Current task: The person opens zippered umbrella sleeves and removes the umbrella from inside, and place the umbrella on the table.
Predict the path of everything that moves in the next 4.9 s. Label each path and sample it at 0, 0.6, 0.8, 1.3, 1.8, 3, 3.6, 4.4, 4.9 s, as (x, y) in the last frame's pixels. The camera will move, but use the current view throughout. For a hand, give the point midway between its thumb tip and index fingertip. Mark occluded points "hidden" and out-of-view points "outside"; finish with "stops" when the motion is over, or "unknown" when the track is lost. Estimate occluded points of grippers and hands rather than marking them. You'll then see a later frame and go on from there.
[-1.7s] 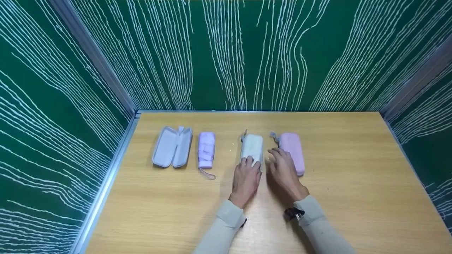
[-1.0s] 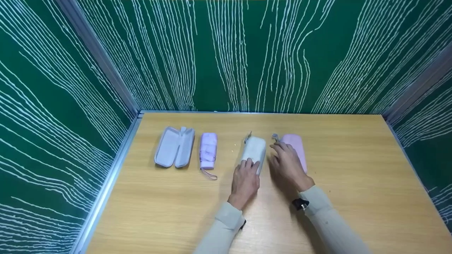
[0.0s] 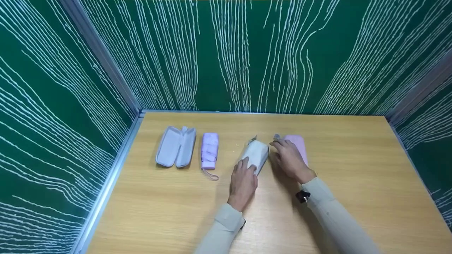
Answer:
right hand: (282, 147) (279, 145) (279, 145) (277, 144) (274, 143) (269, 144) stops

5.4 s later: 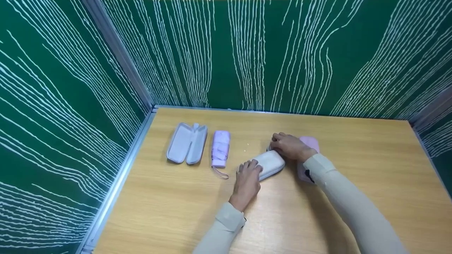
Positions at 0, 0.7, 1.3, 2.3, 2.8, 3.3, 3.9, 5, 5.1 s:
right hand: (280, 148) (284, 147) (291, 152) (297, 161) (297, 162) (297, 164) (294, 167) stops

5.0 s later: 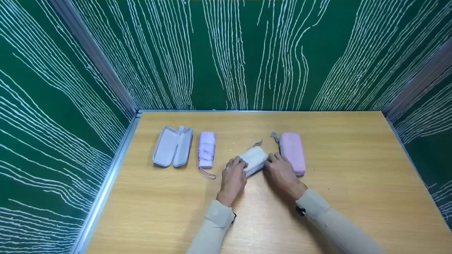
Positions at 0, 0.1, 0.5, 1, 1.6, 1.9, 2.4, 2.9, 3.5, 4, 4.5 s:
right hand: (277, 163) (277, 163) (275, 166) (274, 167) (271, 167) (271, 168) stops

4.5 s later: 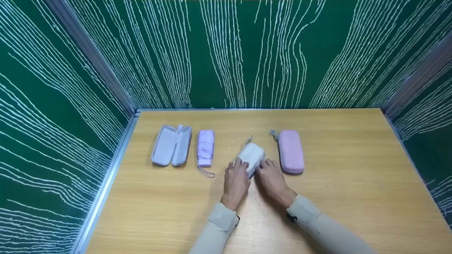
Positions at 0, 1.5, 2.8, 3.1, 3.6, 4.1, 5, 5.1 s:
right hand: (269, 169) (264, 175) (266, 177) (268, 178) (269, 177) (269, 179) (272, 178) (273, 177)

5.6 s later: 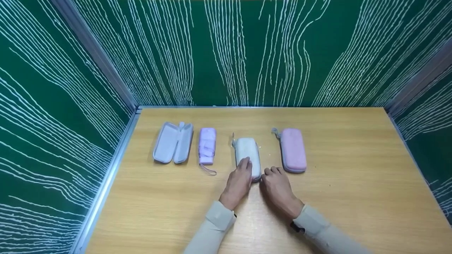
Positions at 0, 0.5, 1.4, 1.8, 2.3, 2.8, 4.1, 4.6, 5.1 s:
left hand: (259, 167) (261, 167) (264, 165) (262, 167) (263, 168) (264, 169) (269, 166) stops

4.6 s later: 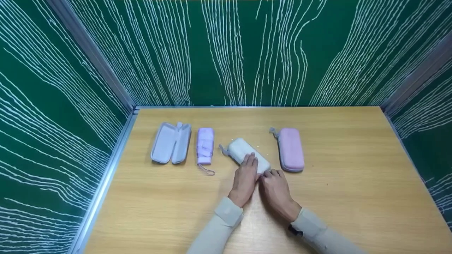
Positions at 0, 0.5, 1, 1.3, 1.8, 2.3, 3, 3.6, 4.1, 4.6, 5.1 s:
left hand: (267, 165) (266, 164) (258, 159) (259, 159) (260, 160) (258, 157) (261, 158) (257, 156) stops

